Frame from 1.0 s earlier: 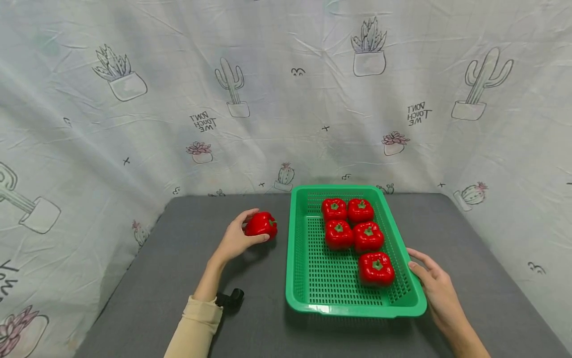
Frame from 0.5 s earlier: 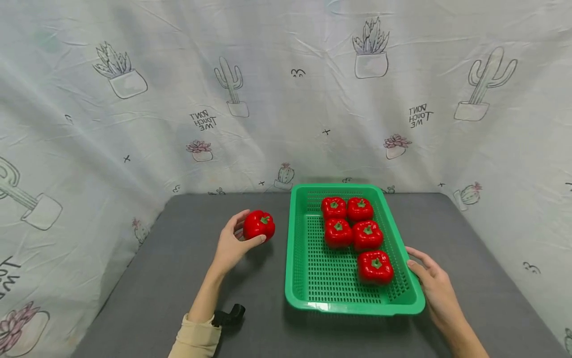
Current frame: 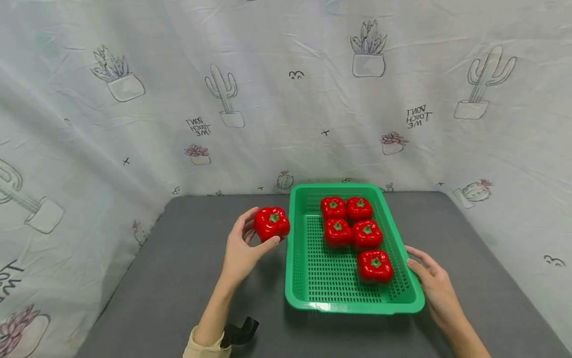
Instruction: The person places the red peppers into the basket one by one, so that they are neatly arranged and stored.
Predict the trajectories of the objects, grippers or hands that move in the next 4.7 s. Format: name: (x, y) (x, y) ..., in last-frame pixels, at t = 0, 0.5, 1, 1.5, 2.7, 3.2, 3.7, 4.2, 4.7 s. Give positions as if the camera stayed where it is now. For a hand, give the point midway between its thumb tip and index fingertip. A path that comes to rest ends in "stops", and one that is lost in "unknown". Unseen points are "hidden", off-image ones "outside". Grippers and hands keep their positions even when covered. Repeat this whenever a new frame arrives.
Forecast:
red bell pepper: (272, 225) (324, 237) (340, 246) (340, 251) (343, 257) stops
left hand: (265, 225) (318, 237) (335, 247) (336, 252) (340, 259) (340, 261) stops

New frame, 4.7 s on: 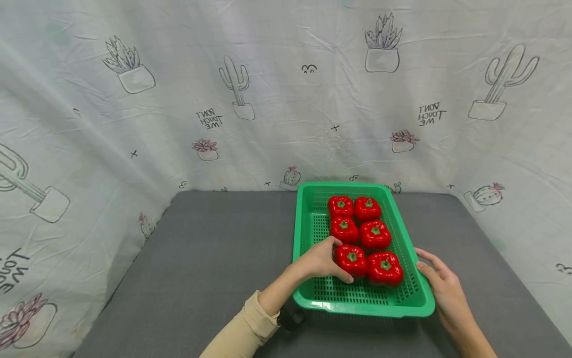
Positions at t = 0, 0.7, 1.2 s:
left hand: (346, 264) (344, 260) (313, 245)

